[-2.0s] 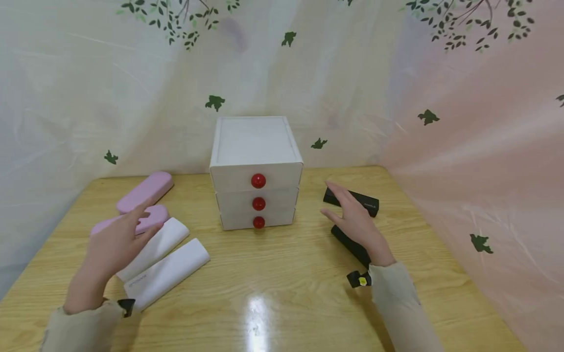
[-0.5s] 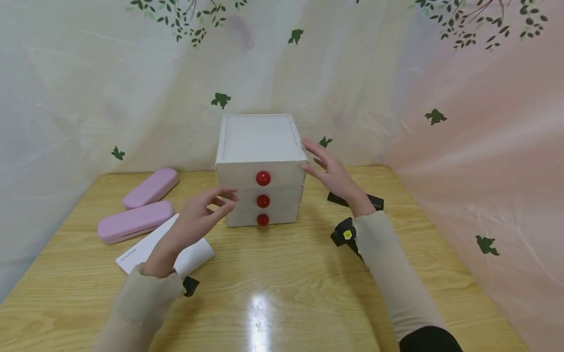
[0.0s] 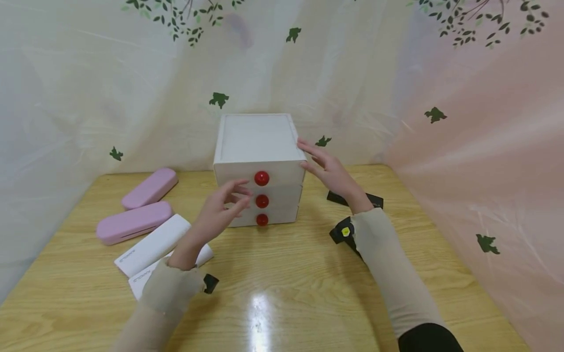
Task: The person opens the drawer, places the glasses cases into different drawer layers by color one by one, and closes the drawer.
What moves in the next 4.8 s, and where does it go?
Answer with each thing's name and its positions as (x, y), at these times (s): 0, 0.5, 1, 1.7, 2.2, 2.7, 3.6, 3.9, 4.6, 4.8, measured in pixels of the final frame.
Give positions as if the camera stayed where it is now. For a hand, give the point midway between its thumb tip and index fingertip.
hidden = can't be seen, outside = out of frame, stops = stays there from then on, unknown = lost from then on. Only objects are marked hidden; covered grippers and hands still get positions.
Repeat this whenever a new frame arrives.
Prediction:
white drawer with red knob: (260, 174) (260, 174) (260, 174) (261, 174) (259, 174) (258, 179) (260, 195) (260, 199) (261, 211) (261, 213)
left hand: (251, 191) (258, 188) (264, 184) (267, 180) (267, 181) (265, 186) (267, 211) (268, 217) (268, 229) (269, 233)

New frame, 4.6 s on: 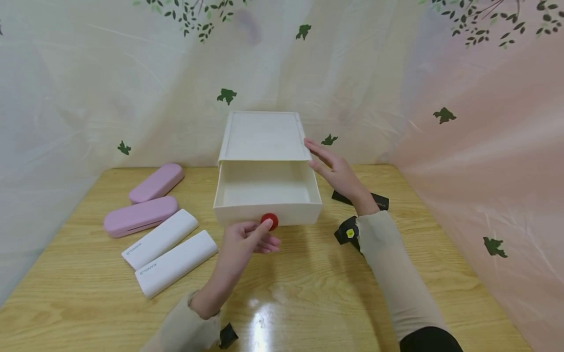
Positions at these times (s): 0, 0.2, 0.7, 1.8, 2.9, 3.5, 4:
white drawer with red knob: (268, 208) (268, 211) (269, 217) (268, 221) stops
left hand: (275, 226) (276, 230) (277, 236) (276, 241) (252, 238) (213, 238) (205, 252)

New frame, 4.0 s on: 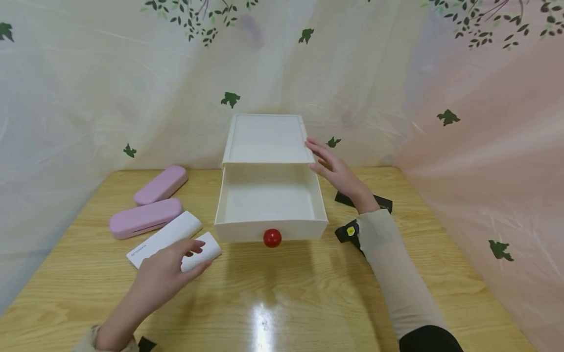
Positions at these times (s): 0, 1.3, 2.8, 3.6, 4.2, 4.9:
white glasses case: (189, 258) (185, 262) (167, 210) (204, 182) (261, 179) (270, 188)
left hand: (209, 253) (189, 263) (164, 213) (203, 182) (259, 177) (270, 187)

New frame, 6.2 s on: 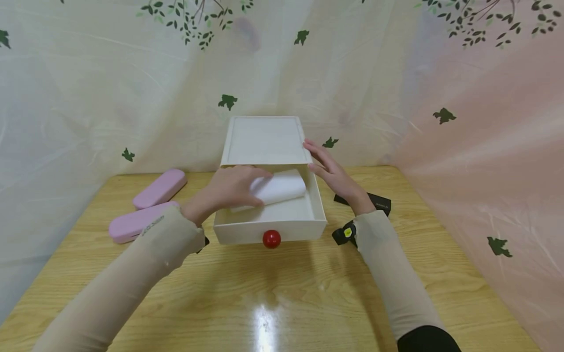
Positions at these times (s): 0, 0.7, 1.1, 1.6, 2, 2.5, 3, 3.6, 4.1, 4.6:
left hand: (269, 190) (260, 195) (262, 188) (262, 186) (260, 185) (240, 183) (193, 195) (171, 228) (171, 241) (178, 241)

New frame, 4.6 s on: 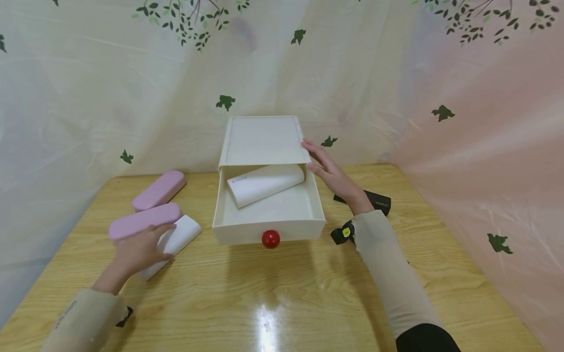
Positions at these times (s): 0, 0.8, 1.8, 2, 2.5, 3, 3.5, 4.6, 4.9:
white glasses case: (168, 244) (170, 241) (169, 211) (168, 207) (174, 195) (190, 188) (227, 183) (268, 190) (269, 197)
left hand: (177, 243) (177, 240) (172, 210) (176, 206) (182, 196) (194, 190) (234, 183) (275, 194) (276, 199)

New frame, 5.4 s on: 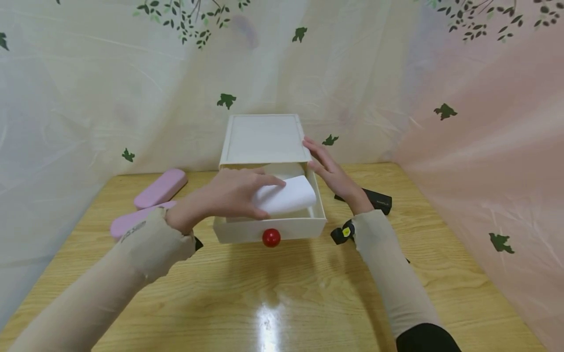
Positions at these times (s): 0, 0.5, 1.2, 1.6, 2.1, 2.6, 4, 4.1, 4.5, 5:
left hand: (277, 202) (277, 206) (276, 198) (276, 202) (274, 199) (266, 191) (263, 209) (263, 213) (260, 224) (253, 232)

